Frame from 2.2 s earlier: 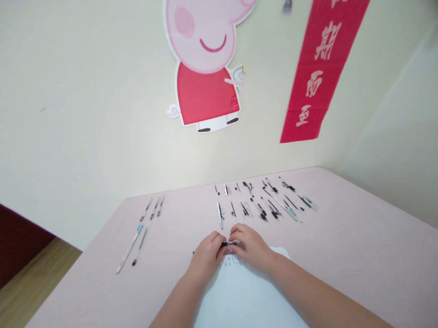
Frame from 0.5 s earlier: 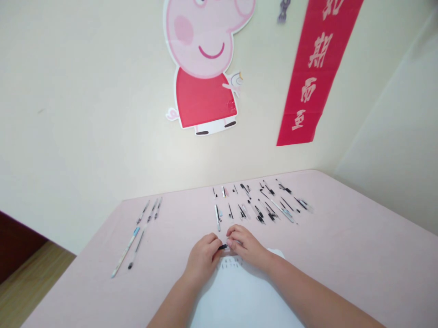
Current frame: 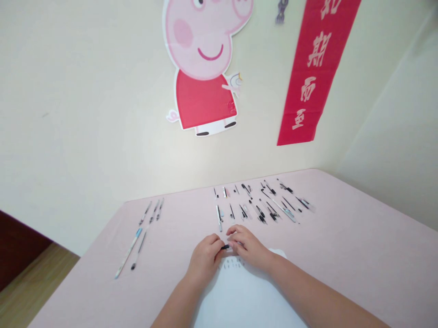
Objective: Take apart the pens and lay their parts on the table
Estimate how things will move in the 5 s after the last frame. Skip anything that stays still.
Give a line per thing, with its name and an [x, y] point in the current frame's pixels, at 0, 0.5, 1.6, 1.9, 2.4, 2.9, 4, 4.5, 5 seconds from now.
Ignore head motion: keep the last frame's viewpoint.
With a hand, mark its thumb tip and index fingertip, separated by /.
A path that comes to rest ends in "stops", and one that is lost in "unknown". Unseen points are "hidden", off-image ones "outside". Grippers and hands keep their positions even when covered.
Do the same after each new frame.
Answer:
left hand: [221, 250]/[225, 252] [223, 247]/[226, 251] [222, 248]/[225, 250] [222, 247]/[225, 249] [223, 247]/[225, 249] [222, 247]/[224, 250] [219, 243]/[219, 246] stops
right hand: [232, 243]/[230, 251] [232, 243]/[231, 247] [231, 241]/[230, 247] [233, 244]/[230, 244] [231, 244]/[229, 243] [232, 244]/[229, 243] [237, 238]/[232, 240] [238, 238]/[235, 239] [239, 240]/[232, 243]

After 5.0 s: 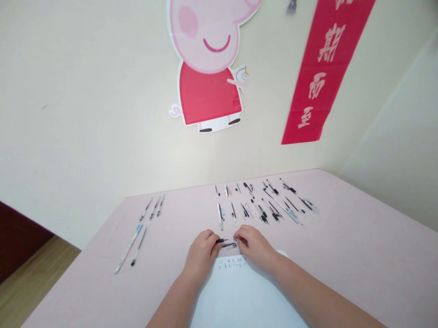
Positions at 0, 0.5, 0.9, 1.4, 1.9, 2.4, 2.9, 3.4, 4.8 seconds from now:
clear pen with black grip: [214, 241] [214, 241] [214, 242] [213, 241] [214, 241] [214, 241] [214, 241] [214, 241] [201, 233]
left hand: [220, 243]/[222, 244] [220, 243]/[222, 244] [220, 243]/[223, 243] [218, 244]/[223, 243] [220, 245]/[225, 242] [220, 244]/[224, 242] [219, 244]/[224, 242] [219, 244]/[224, 241] [206, 230]/[207, 224]
right hand: [240, 240]/[234, 242] [240, 237]/[234, 233] [245, 238]/[241, 240] [235, 240]/[231, 239] [233, 243]/[230, 244] [233, 243]/[230, 245] [235, 243]/[230, 241] [236, 241]/[233, 243] [254, 239]/[250, 242]

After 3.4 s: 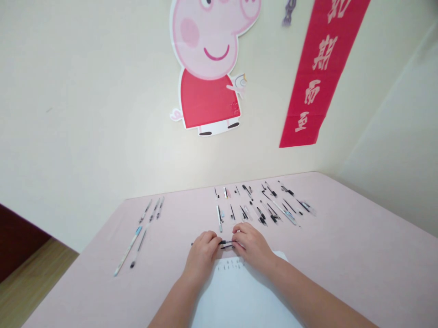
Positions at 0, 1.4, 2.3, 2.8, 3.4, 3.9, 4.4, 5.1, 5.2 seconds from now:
clear pen with black grip: [213, 242] [201, 235] [205, 240] [206, 240] [202, 234] [203, 227] [205, 226] stops
pen cap with black clip: [228, 247] [228, 247] [228, 247] [228, 245] [218, 231] hidden hidden [210, 221] [211, 220]
left hand: [218, 246]/[223, 243] [205, 231]/[206, 226] [204, 228]/[202, 232] [204, 228]/[202, 233] [205, 224]/[201, 227] [204, 220]/[203, 213] [205, 220]/[205, 217] [208, 230]/[209, 218] [208, 230]/[209, 218]
right hand: [235, 242]/[232, 244] [253, 240]/[248, 244] [225, 233]/[224, 237] [233, 249]/[228, 247] [219, 234]/[219, 234] [210, 218]/[208, 219] [212, 222]/[210, 224] stops

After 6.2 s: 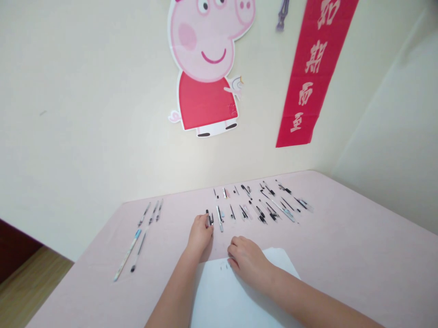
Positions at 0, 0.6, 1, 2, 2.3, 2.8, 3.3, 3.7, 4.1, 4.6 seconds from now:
slim grey pen: [159, 211] [159, 211] [159, 211] [159, 211] [159, 211] [159, 211] [167, 209] [198, 211] [234, 230] [235, 233]
left hand: [210, 226]/[209, 216] [230, 243]/[232, 249] [225, 246]/[227, 252] [218, 238]/[222, 238] [194, 221]/[196, 220] [168, 217]/[169, 216] [166, 217]/[169, 217] [195, 219]/[187, 206] [227, 241]/[227, 229] [226, 242]/[227, 235]
right hand: [231, 259]/[231, 258] [234, 255]/[229, 259] [234, 255]/[229, 257] [234, 255]/[229, 258] [234, 254]/[229, 258] [235, 254]/[229, 258] [234, 254]/[229, 259] [234, 254]/[229, 259] [239, 231]/[238, 230] [245, 224]/[242, 225]

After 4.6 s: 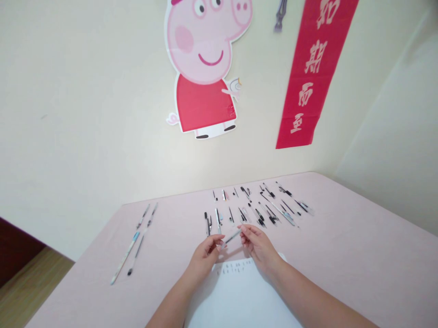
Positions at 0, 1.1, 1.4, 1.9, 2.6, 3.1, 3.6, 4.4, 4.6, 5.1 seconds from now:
slim grey pen: [229, 240] [226, 244] [226, 246] [226, 245] [227, 243] [226, 249] stops
left hand: [223, 247]/[224, 238] [223, 249]/[223, 254] [224, 248]/[222, 255] [223, 247]/[221, 255] [219, 247]/[221, 248] [223, 252]/[223, 251] [221, 252]/[221, 255] [220, 250]/[222, 253] [219, 251]/[222, 253] [219, 250]/[221, 258]
right hand: [242, 228]/[240, 229] [240, 232]/[236, 232] [240, 233]/[237, 233] [239, 234]/[236, 235] [241, 230]/[244, 242] [237, 233]/[244, 251] [237, 234]/[244, 250] [236, 237]/[245, 249] [235, 238]/[246, 250] [234, 240]/[245, 250]

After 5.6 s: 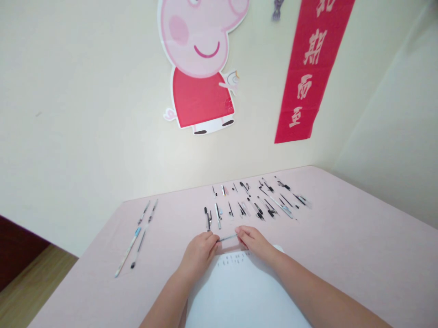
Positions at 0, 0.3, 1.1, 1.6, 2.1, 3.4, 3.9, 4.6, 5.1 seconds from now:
slim grey pen: [223, 239] [222, 238] [221, 237] [222, 237] [221, 236] [217, 234] [216, 233] [219, 237] [221, 238]
clear pen barrel section: hidden hidden hidden hidden hidden [243, 221] [237, 227] [237, 235] [237, 237]
left hand: [218, 243]/[220, 245] [217, 242]/[220, 239] [218, 242]/[219, 243] [218, 241]/[220, 242] [216, 240]/[218, 241] [212, 239]/[219, 234] [211, 239]/[219, 234] [215, 242]/[222, 239] [216, 245]/[223, 241]
right hand: [236, 228]/[242, 242] [234, 233]/[239, 238] [234, 234]/[235, 236] [235, 229]/[237, 241] [235, 234]/[235, 232] [245, 219]/[245, 218] [238, 232]/[237, 230] [240, 238]/[238, 234] [235, 238]/[231, 235]

